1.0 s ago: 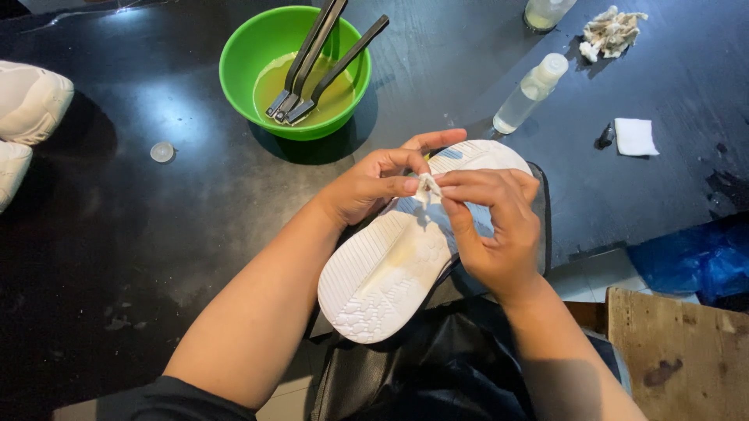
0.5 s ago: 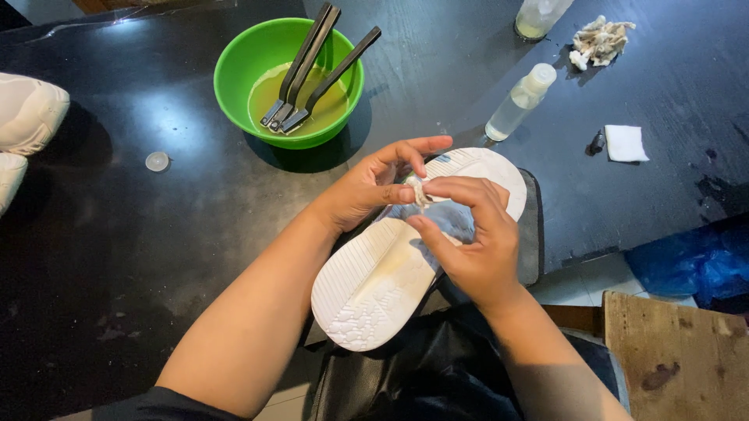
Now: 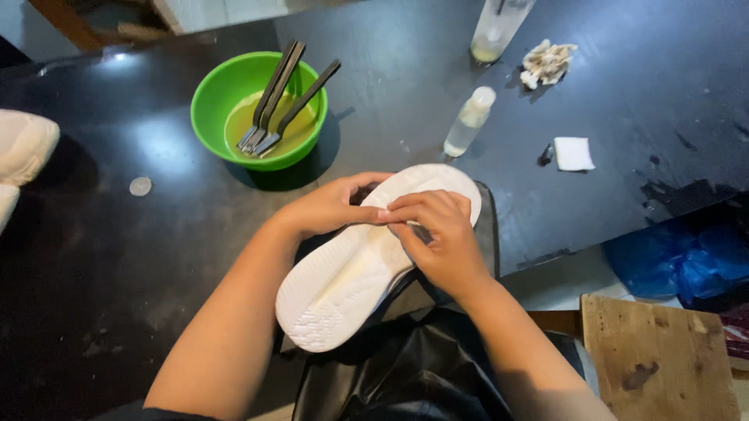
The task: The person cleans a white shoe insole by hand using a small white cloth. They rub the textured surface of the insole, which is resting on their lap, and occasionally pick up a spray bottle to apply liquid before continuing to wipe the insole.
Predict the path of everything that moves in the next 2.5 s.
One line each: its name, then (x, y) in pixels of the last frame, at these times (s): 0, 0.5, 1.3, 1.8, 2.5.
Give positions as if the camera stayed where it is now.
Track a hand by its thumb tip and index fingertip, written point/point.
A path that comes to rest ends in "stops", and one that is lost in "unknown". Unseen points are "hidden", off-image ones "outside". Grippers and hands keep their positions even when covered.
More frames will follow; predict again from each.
sneaker with white sole: (369, 257) (418, 215) (419, 213) (421, 228) (399, 261)
clear spray bottle: (468, 123) (469, 122) (473, 88) (459, 89) (462, 121)
left hand: (394, 217)/(401, 179) (459, 179)/(468, 163) (455, 180)/(465, 168) (458, 193)/(467, 173) (386, 240)/(415, 200)
right hand: (390, 222)/(387, 222) (482, 102)/(480, 101) (463, 92)/(488, 39) (446, 94)/(472, 31) (483, 100)/(473, 94)

